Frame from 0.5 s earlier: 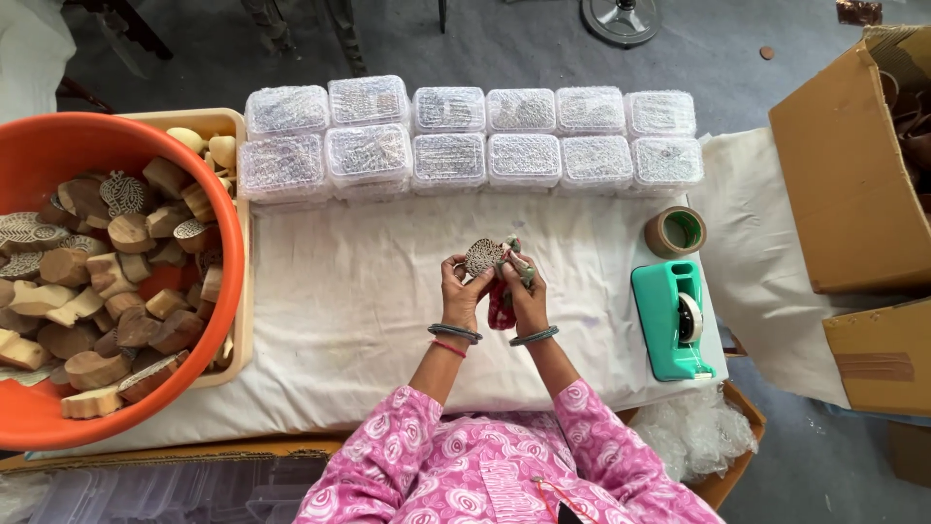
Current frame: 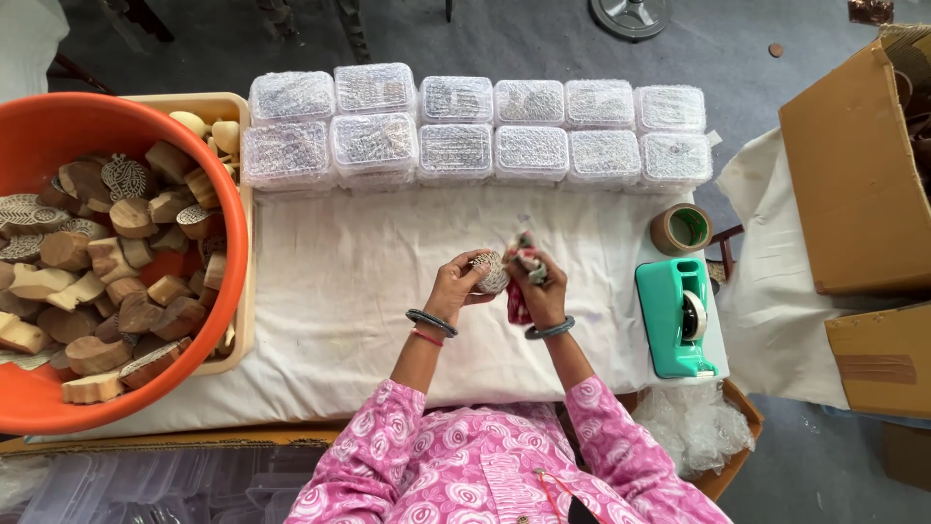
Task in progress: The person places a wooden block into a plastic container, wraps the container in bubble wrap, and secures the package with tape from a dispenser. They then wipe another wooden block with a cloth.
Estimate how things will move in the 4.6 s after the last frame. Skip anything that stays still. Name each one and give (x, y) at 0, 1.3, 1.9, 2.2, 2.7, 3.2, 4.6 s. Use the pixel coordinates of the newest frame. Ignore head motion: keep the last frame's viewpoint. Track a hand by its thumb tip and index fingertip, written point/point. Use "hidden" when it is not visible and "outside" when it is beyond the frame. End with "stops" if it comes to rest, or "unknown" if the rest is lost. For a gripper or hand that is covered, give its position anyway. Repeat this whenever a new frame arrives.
carved wooden printing block: (490, 272) (485, 257) (486, 269) (489, 259) (501, 263) (485, 259) (476, 252)
red patterned cloth: (524, 279) (513, 298) (508, 274) (501, 295) (518, 293) (525, 272) (514, 295)
left hand: (487, 265)/(490, 253) (483, 269)/(462, 254) (476, 261)/(472, 254) (479, 267)/(470, 268) (506, 284)/(489, 248) (482, 273)/(468, 248) (471, 265)/(459, 244)
right hand: (511, 264)/(516, 253) (516, 291)/(522, 269) (514, 282)/(503, 252) (509, 276)/(515, 252) (527, 263)/(523, 253) (529, 282)/(521, 252) (517, 294)/(515, 275)

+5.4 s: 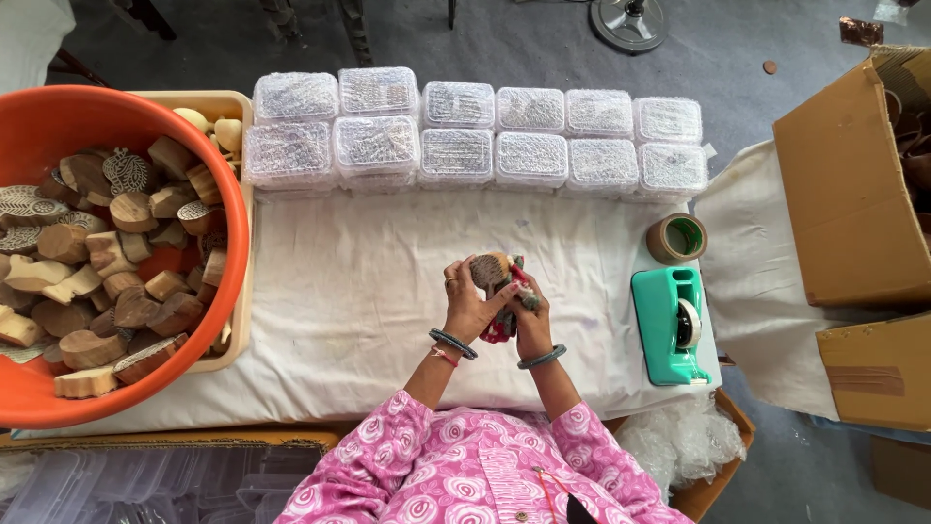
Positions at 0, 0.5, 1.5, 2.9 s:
red patterned cloth: (511, 303) (501, 285) (511, 273) (520, 302)
left hand: (513, 287)/(471, 255) (486, 279)/(476, 246) (502, 298)/(493, 248) (494, 284)/(489, 263)
right hand: (505, 295)/(510, 268) (507, 292)/(494, 261) (500, 280)/(505, 250) (536, 278)/(530, 261)

